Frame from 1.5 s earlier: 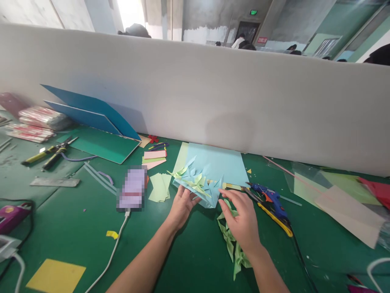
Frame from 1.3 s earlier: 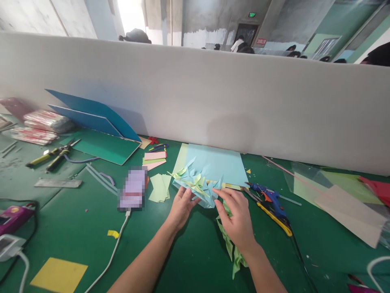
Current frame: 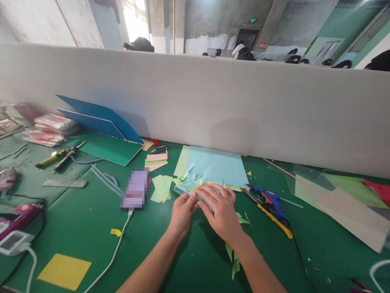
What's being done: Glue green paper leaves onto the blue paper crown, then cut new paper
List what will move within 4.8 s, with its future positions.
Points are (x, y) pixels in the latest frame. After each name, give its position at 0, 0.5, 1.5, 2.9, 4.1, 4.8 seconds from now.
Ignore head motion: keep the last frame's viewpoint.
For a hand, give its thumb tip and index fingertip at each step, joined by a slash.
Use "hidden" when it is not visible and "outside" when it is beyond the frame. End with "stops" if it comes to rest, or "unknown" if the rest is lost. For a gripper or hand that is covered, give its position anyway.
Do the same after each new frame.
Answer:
light blue paper crown: (194, 181) (194, 180) (190, 175) (204, 184) (199, 181) (202, 175)
left hand: (199, 192)/(195, 201) (175, 178)/(188, 184) (190, 182)/(188, 191) (190, 182)/(194, 176) (188, 177)/(196, 177) (207, 189)/(201, 183)
right hand: (199, 200)/(194, 191) (198, 200)/(191, 194) (198, 199)/(189, 188) (234, 197)/(236, 176) (212, 193)/(208, 190) (211, 190)/(200, 185)

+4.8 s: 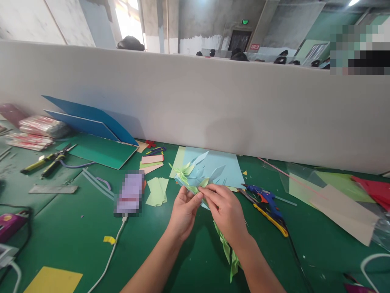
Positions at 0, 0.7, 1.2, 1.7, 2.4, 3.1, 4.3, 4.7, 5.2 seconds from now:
blue hot glue gun: (264, 197) (264, 197) (264, 197) (264, 197) (264, 197) (264, 197) (266, 197) (266, 197) (292, 189)
light blue paper sheet: (214, 167) (214, 167) (214, 167) (214, 167) (214, 167) (214, 167) (214, 167) (214, 167) (225, 168)
left hand: (204, 192)/(197, 185) (205, 192)/(196, 194) (199, 188)/(192, 188) (195, 187)/(187, 187) (187, 189)/(183, 185) (183, 187)/(182, 180) (180, 186)/(179, 179) (180, 187)/(179, 180) (177, 185)/(176, 181)
right hand: (208, 193)/(196, 188) (207, 193)/(195, 187) (212, 193)/(197, 186) (219, 196)/(218, 183) (212, 203)/(221, 185) (218, 201)/(201, 186) (263, 201)/(271, 198) (262, 199)/(265, 203) (279, 198)/(286, 199)

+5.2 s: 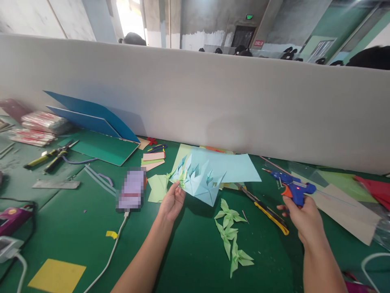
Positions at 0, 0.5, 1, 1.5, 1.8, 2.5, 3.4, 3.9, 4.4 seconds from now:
light blue paper crown: (199, 181) (204, 184) (199, 180) (189, 173) (187, 172) (187, 173) (187, 173) (188, 174) (192, 174)
blue hot glue gun: (294, 187) (314, 190) (312, 194) (228, 195) (221, 196) (220, 192) (216, 190) (223, 190) (223, 183)
left hand: (178, 182)/(177, 178) (218, 204)/(206, 184) (216, 190)/(216, 187) (197, 185)/(193, 183) (198, 186)/(194, 184) (199, 186)/(193, 185) (200, 187)/(195, 185) (199, 187)/(193, 186) (197, 186)/(192, 185)
right hand: (280, 196)/(287, 197) (293, 193)/(303, 201) (292, 200)/(293, 204) (223, 203)/(220, 203) (218, 203)/(218, 203) (218, 200)/(218, 203) (214, 198)/(214, 199) (221, 197)/(220, 196) (221, 190)/(223, 197)

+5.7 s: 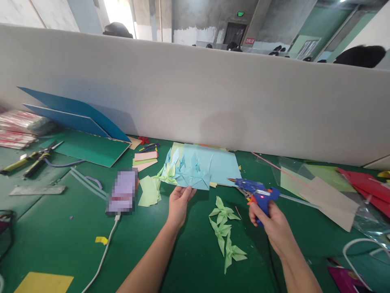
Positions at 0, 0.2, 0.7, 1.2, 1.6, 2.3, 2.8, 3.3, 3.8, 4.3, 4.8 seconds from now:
blue hot glue gun: (258, 194) (226, 191) (216, 190) (219, 186) (218, 194) (253, 203) (258, 203) (262, 202) (260, 204) stops
folded green paper leaf: (222, 215) (222, 215) (222, 215) (222, 215) (222, 215) (222, 215) (222, 215) (222, 215) (222, 215) (221, 217) (200, 199)
yellow utility knife: (263, 212) (263, 212) (263, 212) (263, 212) (263, 212) (263, 212) (262, 202) (261, 195) stops
right hand: (250, 201)/(251, 204) (224, 198)/(221, 201) (216, 197)/(214, 192) (217, 194)/(217, 190) (216, 202)/(218, 204) (250, 205)/(252, 208) unknown

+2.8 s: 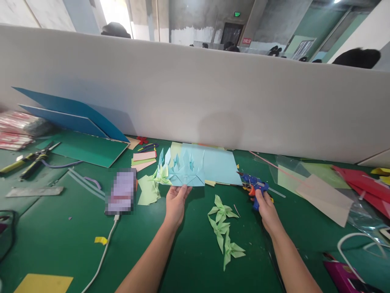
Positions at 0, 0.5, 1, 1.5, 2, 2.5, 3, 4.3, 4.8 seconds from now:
folded green paper leaf: (221, 214) (221, 214) (221, 214) (219, 214) (198, 197) (185, 206) (182, 211) (186, 179) (185, 179)
yellow utility knife: (259, 199) (258, 192) stops

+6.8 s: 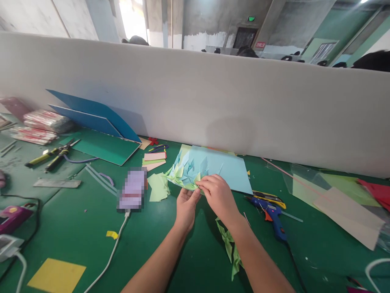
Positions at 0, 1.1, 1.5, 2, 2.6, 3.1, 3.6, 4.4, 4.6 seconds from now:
light blue paper crown: (191, 172) (195, 173) (195, 173) (196, 172) (197, 170) (197, 167) (196, 170) stops
left hand: (200, 188)/(194, 191) (199, 188)/(194, 188) (202, 188)/(196, 187) (199, 187)/(194, 187) (197, 187)/(193, 186) (214, 198)/(208, 191) (197, 185)/(194, 179) (176, 176)/(189, 174) (176, 178)/(188, 175)
right hand: (202, 184)/(193, 185) (204, 183)/(210, 166) (204, 179)/(210, 165) (205, 179)/(212, 161) (205, 174)/(213, 157) (198, 173)/(205, 158) (237, 191)/(239, 188) (245, 201)/(244, 202) (263, 208)/(262, 209)

